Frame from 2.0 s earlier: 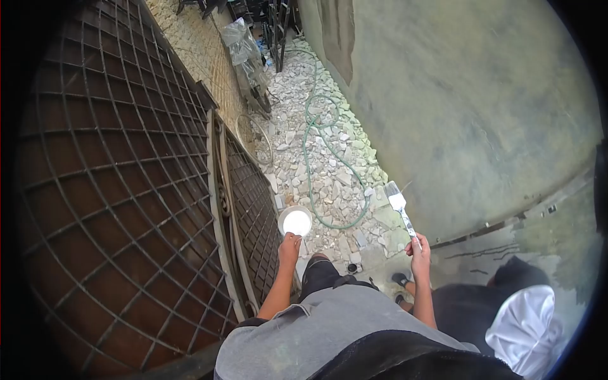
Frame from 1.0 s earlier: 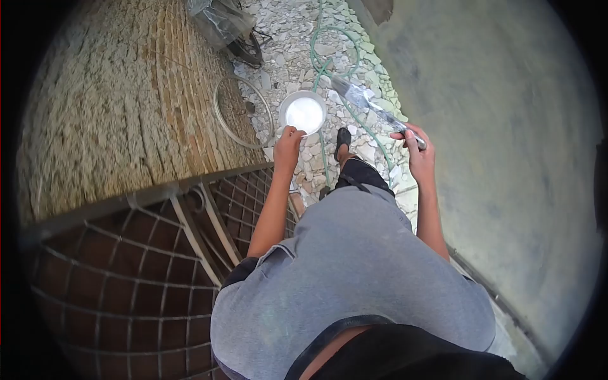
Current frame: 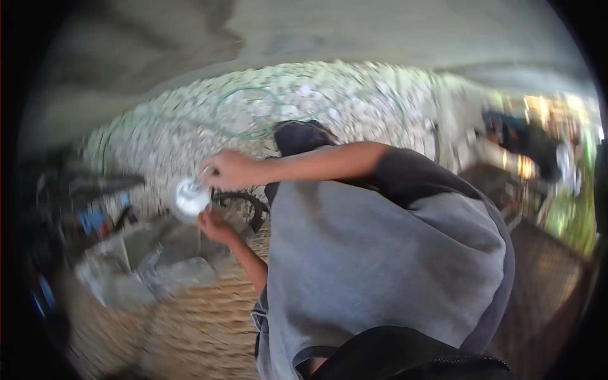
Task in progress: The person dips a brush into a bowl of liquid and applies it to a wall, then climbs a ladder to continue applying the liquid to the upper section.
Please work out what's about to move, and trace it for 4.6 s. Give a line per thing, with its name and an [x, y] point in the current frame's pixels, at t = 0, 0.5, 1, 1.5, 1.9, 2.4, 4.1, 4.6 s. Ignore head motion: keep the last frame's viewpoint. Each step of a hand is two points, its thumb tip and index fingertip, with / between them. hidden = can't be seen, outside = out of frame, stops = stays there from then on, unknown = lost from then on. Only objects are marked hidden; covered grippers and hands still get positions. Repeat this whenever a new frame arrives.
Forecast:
clear plastic bowl of white liquid: [190, 199] [159, 149] [147, 124] [123, 134] [91, 166] [83, 170] [71, 174] [71, 175]
paint brush: [198, 184] [172, 136] [150, 101] [111, 122] [76, 162] [42, 170] hidden [32, 142]
left hand: [212, 212]/[207, 206] [173, 168]/[171, 164] [156, 143]/[156, 138] [130, 154]/[130, 149] [101, 177]/[101, 173] [90, 176]/[90, 175] [76, 185]/[76, 183] [76, 185]/[76, 183]
right hand: [204, 180]/[205, 173] [174, 129]/[179, 124] [151, 95]/[156, 93] [115, 112]/[116, 113] [74, 146]/[78, 148] [43, 170]/[42, 168] unknown

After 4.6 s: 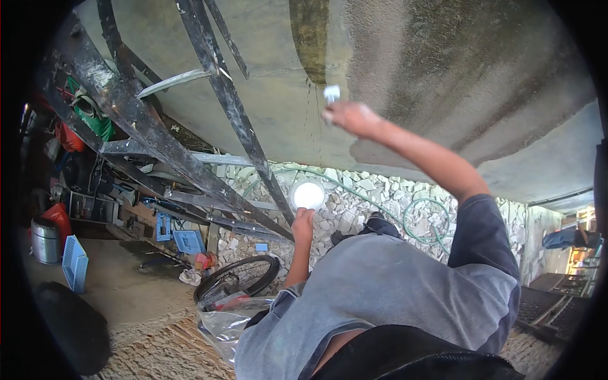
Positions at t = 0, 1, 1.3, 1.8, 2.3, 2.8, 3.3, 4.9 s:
clear plastic bowl of white liquid: [308, 196] [314, 190] [321, 189] [331, 182] [338, 178] [337, 172] [333, 170] [306, 190]
paint brush: [331, 101] [339, 83] outside [353, 147] [370, 166] [361, 172] [353, 180] hidden
left hand: [313, 214]/[312, 211] [318, 210]/[318, 206] [319, 209]/[320, 204] [328, 201]/[327, 196] [334, 198]/[334, 193] [334, 193]/[334, 188] [329, 192]/[330, 188] [311, 209]/[311, 205]
right hand: [335, 117]/[330, 115] [343, 106]/[335, 101] [357, 18]/[354, 14] [341, 162]/[342, 154] [367, 168]/[367, 164] [355, 180]/[354, 174] [347, 193]/[343, 184] [255, 19]/[252, 13]

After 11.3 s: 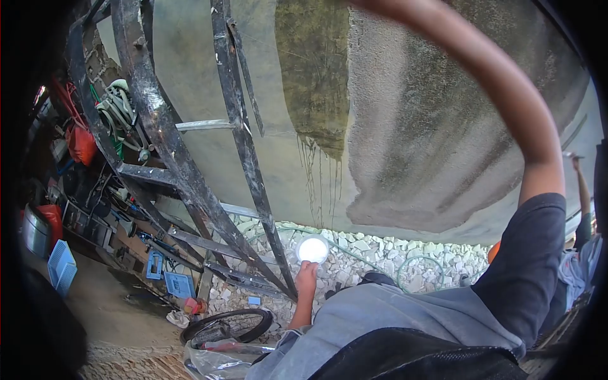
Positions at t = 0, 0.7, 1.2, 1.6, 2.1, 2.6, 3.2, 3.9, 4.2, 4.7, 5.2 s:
clear plastic bowl of white liquid: [312, 250] [311, 247] [307, 251] [304, 244] [304, 249] [298, 251] [291, 253] [289, 252] [290, 252] [292, 257] [301, 249]
paint brush: hidden hidden [343, 192] [351, 197] [358, 197] [349, 159] [344, 129] [337, 150] [327, 128] [322, 181] [325, 136]
left hand: [317, 267]/[316, 265] [315, 266]/[315, 262] [313, 268]/[312, 266] [311, 262]/[311, 258] [312, 266]/[311, 263] [303, 270]/[302, 266] [295, 272]/[294, 269] [292, 270]/[292, 267] [293, 271]/[293, 267] [297, 276]/[296, 273] [308, 267]/[307, 263]
right hand: outside [318, 54]/[318, 45] [350, 210]/[344, 208] [359, 191]/[361, 190] [368, 220]/[365, 229] [349, 184]/[347, 193] [347, 141]/[334, 153] [339, 160]/[334, 169] [327, 141]/[319, 152] [322, 195]/[319, 202] [327, 161]/[323, 171]

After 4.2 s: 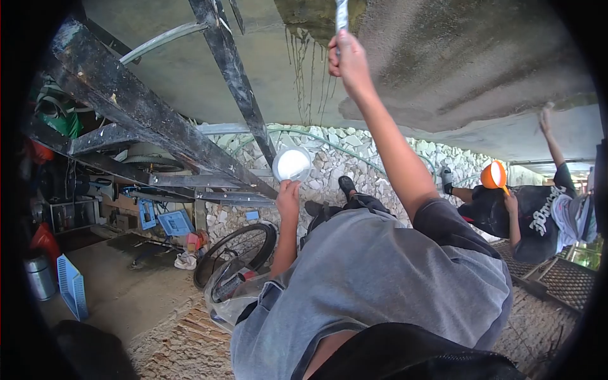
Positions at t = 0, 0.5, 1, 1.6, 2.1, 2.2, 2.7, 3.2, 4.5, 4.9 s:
clear plastic bowl of white liquid: [292, 165] [294, 169] [303, 159] [301, 166] [302, 165] [302, 165] [302, 160] [305, 167] [311, 155] [301, 158]
paint brush: [342, 15] [318, 77] [326, 26] [328, 48] [340, 121] [342, 122] [347, 45] [347, 110] [336, 143] [321, 155]
left hand: [298, 187]/[297, 182] [303, 191]/[301, 187] [314, 180]/[312, 175] [311, 187]/[309, 183] [311, 185]/[310, 181] [311, 184]/[310, 180] [309, 181]/[308, 177] [313, 190]/[312, 185] [317, 176]/[317, 173] [311, 180]/[311, 175]
right hand: [343, 32]/[330, 45] [319, 94]/[317, 102] [331, 55]/[325, 68] [339, 70]/[333, 82] [338, 131]/[335, 134] [339, 133]/[335, 138] [347, 72]/[339, 81] [347, 120]/[344, 128] [355, 143]/[358, 137] [342, 158]/[343, 150]

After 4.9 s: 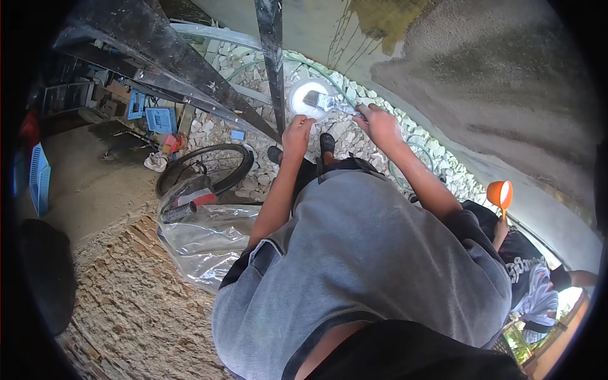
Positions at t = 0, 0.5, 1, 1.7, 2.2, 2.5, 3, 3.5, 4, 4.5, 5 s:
clear plastic bowl of white liquid: [310, 99] [304, 99] [302, 105] [302, 111] [306, 114] [304, 115] [296, 117] [298, 113] [299, 121] stops
paint brush: [334, 105] [355, 87] [390, 82] [394, 80] [379, 39] [384, 34] [374, 65] [383, 54] [357, 90] [362, 64] [353, 85]
left hand: [311, 126]/[313, 121] [303, 126]/[306, 121] [300, 132]/[303, 126] [298, 139]/[301, 133] [302, 140]/[306, 133] [299, 142]/[303, 135] [293, 145]/[298, 138] [296, 138]/[300, 132] [296, 143]/[301, 136] [301, 135]/[306, 128] [301, 141]/[306, 133]
right hand: [355, 119]/[360, 111] [388, 113]/[385, 116] [388, 89]/[380, 93] [386, 98]/[382, 102] [373, 71]/[363, 73] [374, 64]/[368, 65] [369, 78]/[360, 87] [367, 79]/[358, 86] [354, 96]/[347, 106] [355, 87]/[348, 96] [350, 95]/[343, 104]

